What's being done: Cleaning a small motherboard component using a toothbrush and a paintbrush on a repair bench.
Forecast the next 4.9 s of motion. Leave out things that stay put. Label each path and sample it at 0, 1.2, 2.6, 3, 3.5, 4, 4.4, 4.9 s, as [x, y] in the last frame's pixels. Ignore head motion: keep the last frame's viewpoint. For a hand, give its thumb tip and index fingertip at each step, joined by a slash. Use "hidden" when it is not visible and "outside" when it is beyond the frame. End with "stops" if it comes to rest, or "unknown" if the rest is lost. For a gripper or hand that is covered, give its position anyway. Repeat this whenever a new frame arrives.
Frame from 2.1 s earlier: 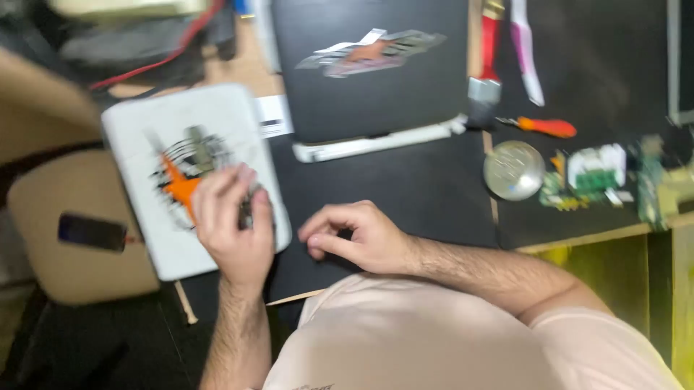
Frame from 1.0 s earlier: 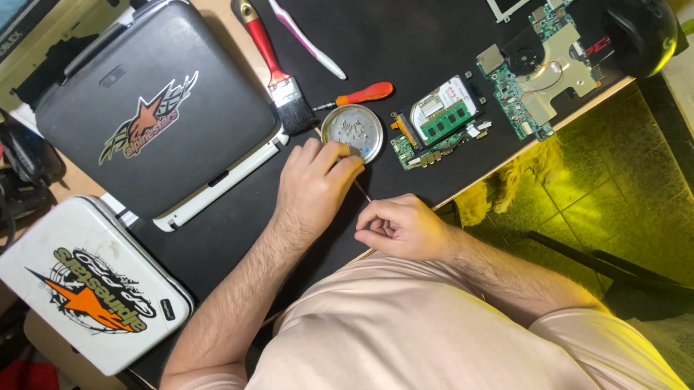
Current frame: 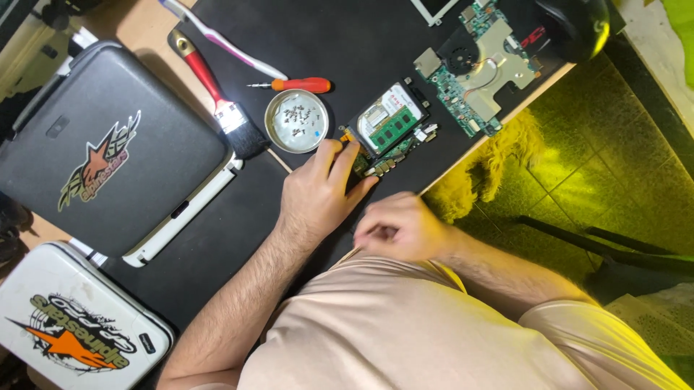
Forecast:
white and pink toothbrush: [222, 41] [222, 41] [239, 19] [230, 70] [181, 216] [209, 217] [208, 221] [201, 225]
short black cable with white connectors: [425, 133] [414, 152] [227, 241] [231, 249] [188, 261] [197, 251] [190, 251] [188, 247]
small L-shaped green circuit board: [385, 164] [382, 172] [323, 204] stops
left hand: [369, 177]/[353, 145] [359, 171]/[357, 169] [210, 231]/[217, 235] [211, 239]/[220, 227] [142, 256]/[156, 227] [142, 248]/[150, 231] [132, 251]/[136, 233] [138, 247]/[141, 233]
right hand: [351, 240]/[352, 240] [419, 149]/[418, 148] [217, 27]/[228, 31] [220, 105]/[245, 95] [138, 249]/[145, 242] [184, 235]/[173, 225] [191, 241]/[177, 229] [183, 246]/[172, 239]

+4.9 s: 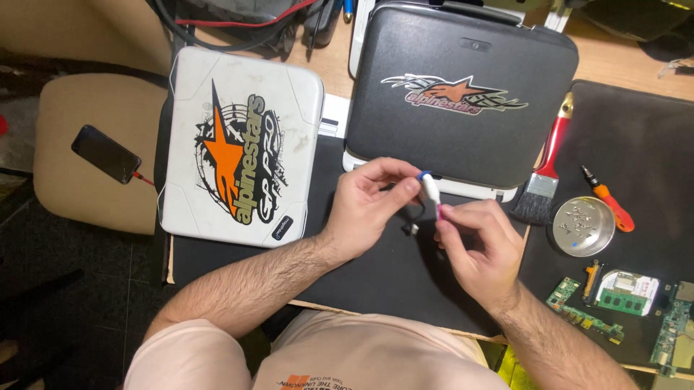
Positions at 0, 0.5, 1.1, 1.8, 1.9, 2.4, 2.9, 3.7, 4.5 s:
short black cable with white connectors: [418, 211] [424, 213] [416, 198] [418, 208] [421, 217] [415, 204] [418, 209] [426, 222] [418, 211]
right hand: [443, 218]/[446, 207] [442, 217]/[445, 207] [439, 216]/[441, 206] [434, 219]/[435, 210] [437, 220]/[438, 211] [435, 219]/[435, 212] [439, 219]/[438, 215] [440, 218]/[439, 212] [434, 217]/[433, 214]

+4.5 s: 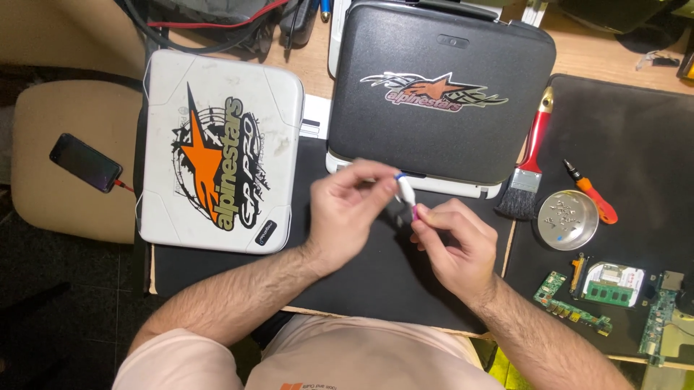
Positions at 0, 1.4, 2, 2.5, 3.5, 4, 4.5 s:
white and pink toothbrush: [412, 206] [422, 205] [419, 206] [417, 208] [418, 210] [419, 208] [444, 198]
short black cable with white connectors: [401, 211] [409, 199] [404, 207] [398, 205] [397, 203] [411, 213] [417, 227]
left hand: [394, 182]/[397, 173] [398, 185]/[401, 175] [401, 188]/[402, 179] [394, 180]/[396, 173] [396, 184]/[398, 177] [408, 200]/[404, 183] [430, 279]/[435, 279]
right hand: [418, 217]/[417, 214] [428, 216]/[426, 206] [426, 216]/[424, 207] [421, 218]/[419, 211] [423, 219]/[421, 212] [425, 216]/[423, 209] [434, 210]/[441, 195]

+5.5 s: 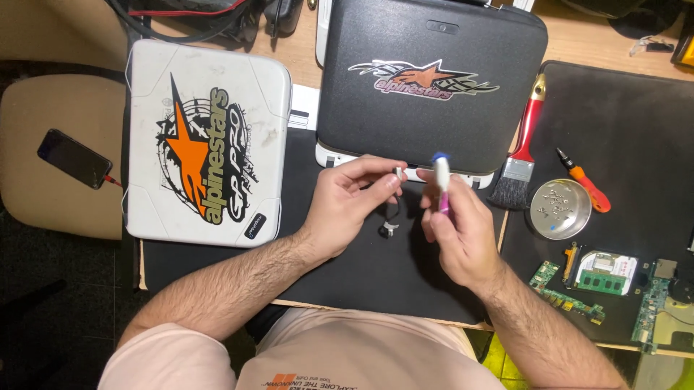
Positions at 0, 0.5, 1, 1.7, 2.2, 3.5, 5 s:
white and pink toothbrush: [444, 197] [425, 186] [411, 188] [409, 189] [409, 189] [420, 185] [405, 197]
left hand: [398, 178]/[403, 163] [390, 170]/[393, 155] [384, 164]/[385, 155] [386, 169]/[386, 157] [382, 163]/[383, 154] [381, 168]/[387, 158] [379, 164]/[381, 157]
right hand: [442, 208]/[425, 173] [426, 199]/[424, 165] [418, 203]/[418, 186] [417, 204]/[416, 194] [418, 205]/[416, 196] [426, 201]/[425, 184] [414, 210]/[410, 200]

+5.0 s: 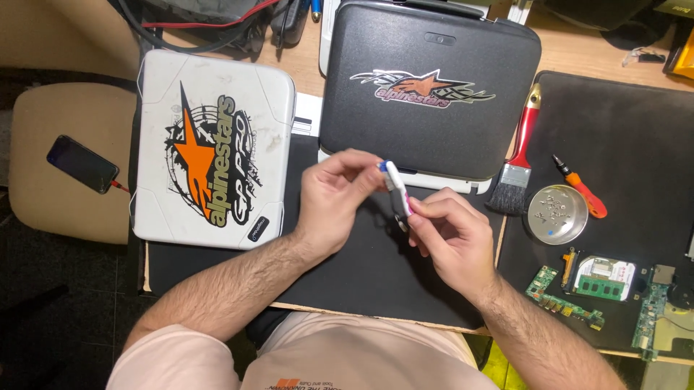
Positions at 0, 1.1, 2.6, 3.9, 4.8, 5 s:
white and pink toothbrush: [404, 200] [443, 185] [418, 195] [411, 195] stops
short black cable with white connectors: [394, 203] [388, 183] [400, 198] [396, 194] [382, 202] [387, 186]
left hand: [379, 168]/[381, 162] [382, 199]/[373, 197] [381, 168]/[390, 158] [389, 179]/[392, 177] [382, 170]/[387, 163] [381, 170]/[386, 160]
right hand: [413, 213]/[409, 203] [441, 202]/[448, 186] [420, 208]/[425, 191] [419, 210]/[417, 197] stops

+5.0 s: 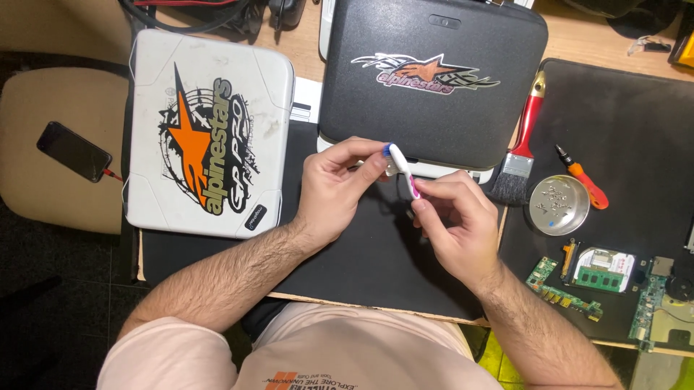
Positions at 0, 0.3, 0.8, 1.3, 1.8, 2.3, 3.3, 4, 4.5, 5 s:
white and pink toothbrush: [412, 185] [413, 184] [406, 187] [413, 182] [429, 184] [427, 189] [425, 188] [367, 216] [355, 190] hidden
short black cable with white connectors: [390, 173] [396, 186] [393, 185] [401, 183] [404, 184] [409, 191] [374, 191] hidden hidden hidden
left hand: [385, 157]/[390, 147] [389, 162]/[392, 154] [379, 152]/[384, 144] [396, 170]/[398, 165] [397, 174]/[402, 166] [406, 186]/[409, 174] [351, 222]/[352, 218] [261, 189]/[255, 189] [425, 271]/[422, 257] [413, 237]/[418, 228]
right hand: [420, 198]/[419, 180] [421, 198]/[418, 182] [414, 200]/[413, 187] [420, 197]/[418, 183] [425, 199]/[433, 178] [407, 207]/[434, 178] [415, 209]/[430, 184] [378, 223]/[370, 213] [389, 214]/[391, 211] [406, 232]/[412, 224]

